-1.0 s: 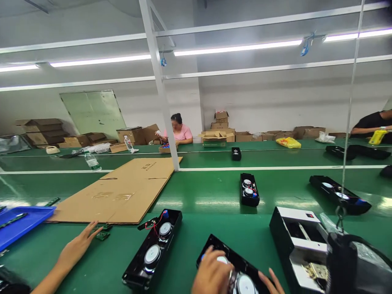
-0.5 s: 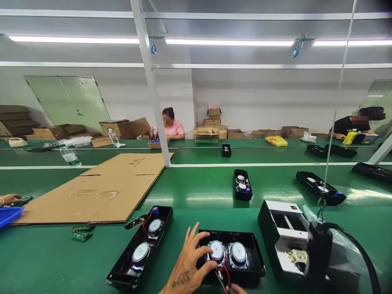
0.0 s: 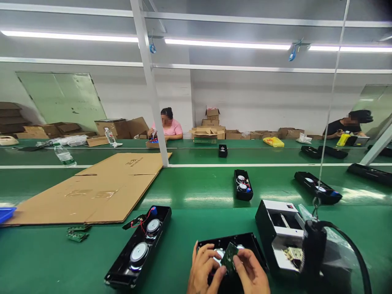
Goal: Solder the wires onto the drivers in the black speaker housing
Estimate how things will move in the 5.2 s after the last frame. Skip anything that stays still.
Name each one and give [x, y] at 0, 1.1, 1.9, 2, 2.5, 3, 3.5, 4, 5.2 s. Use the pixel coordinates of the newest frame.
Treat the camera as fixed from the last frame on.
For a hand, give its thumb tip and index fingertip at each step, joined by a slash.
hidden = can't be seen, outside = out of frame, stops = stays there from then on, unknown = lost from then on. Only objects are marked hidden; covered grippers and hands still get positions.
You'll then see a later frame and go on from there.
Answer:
black speaker housing with two drivers: [230, 261] [230, 264] [228, 247] [228, 247] [228, 248] [228, 247] [227, 246] [230, 262] [234, 268]
black hanging electric screwdriver: [313, 252] [313, 252] [313, 252] [313, 252] [313, 252] [313, 252] [313, 252] [313, 252] [322, 246]
small green circuit board: [230, 257] hidden hidden hidden hidden hidden hidden [237, 279] [237, 279]
left hand: [220, 265]/[218, 271] [213, 291]/[222, 267] [218, 264]/[212, 247] unknown
right hand: [235, 255]/[236, 256] [232, 273]/[221, 283] [230, 260]/[218, 249] [229, 261]/[219, 249] [224, 269]/[219, 250] [221, 266]/[218, 249] [221, 265]/[221, 252] [284, 255]/[283, 244] [294, 238]/[299, 238]

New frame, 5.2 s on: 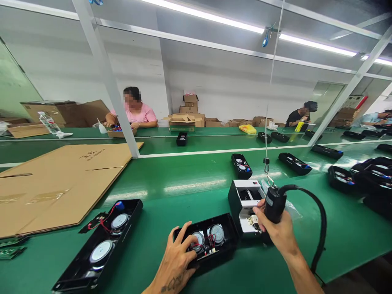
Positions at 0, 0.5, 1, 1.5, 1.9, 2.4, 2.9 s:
black hanging electric screwdriver: [273, 211] [251, 246] [223, 231] [215, 240] [295, 215] [280, 213] [267, 232]
left hand: [197, 261]/[194, 259] [198, 266]/[198, 260] [200, 263]/[203, 256] [199, 256]/[204, 250] [198, 262]/[195, 257] stops
right hand: [254, 208]/[258, 207] [226, 241]/[229, 237] [199, 232]/[205, 230] [190, 242]/[196, 243] [270, 202]/[279, 203] [259, 208]/[266, 208] [243, 223]/[245, 222]

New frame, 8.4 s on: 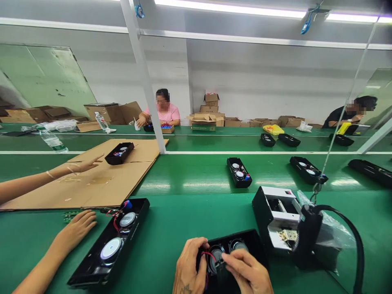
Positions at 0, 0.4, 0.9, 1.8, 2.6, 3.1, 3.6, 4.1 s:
black speaker housing with two drivers: [229, 261] [229, 259] [229, 263] [231, 259] [226, 238] stops
small green circuit board: hidden [215, 266] [227, 270] hidden hidden hidden hidden hidden
left hand: [200, 253]/[207, 246] [203, 246]/[208, 246] [217, 282]/[215, 268] [210, 290]/[215, 280] [217, 256]/[209, 244] [216, 252]/[207, 241] [216, 251]/[208, 241] [216, 255]/[209, 243]

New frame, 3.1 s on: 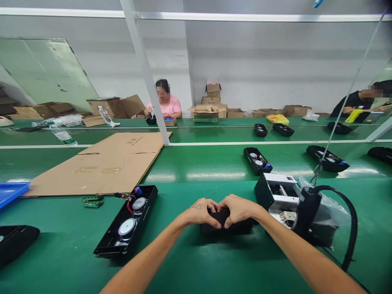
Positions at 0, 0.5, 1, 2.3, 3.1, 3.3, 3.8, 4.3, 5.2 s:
black speaker housing with two drivers: [228, 218] [228, 218] [228, 219] [231, 233] [233, 232] [233, 232] [228, 235] [230, 233] [227, 233]
black hanging electric screwdriver: [306, 212] [306, 212] [306, 212] [352, 225] [319, 234] [303, 244] [260, 226] [283, 225] [330, 221]
left hand: [220, 230]/[212, 221] [220, 230]/[212, 221] [220, 232]/[214, 223] [218, 250]/[219, 249] [223, 256]/[223, 250] [226, 256]/[225, 251] [230, 252]/[229, 248] [227, 248]/[231, 245] [237, 251]/[234, 245]
right hand: [226, 231]/[223, 221] [225, 232]/[224, 222] [221, 236]/[221, 224] [314, 211]/[322, 211] [291, 229]/[293, 214] [272, 237]/[269, 226] [231, 227]/[236, 222] unknown

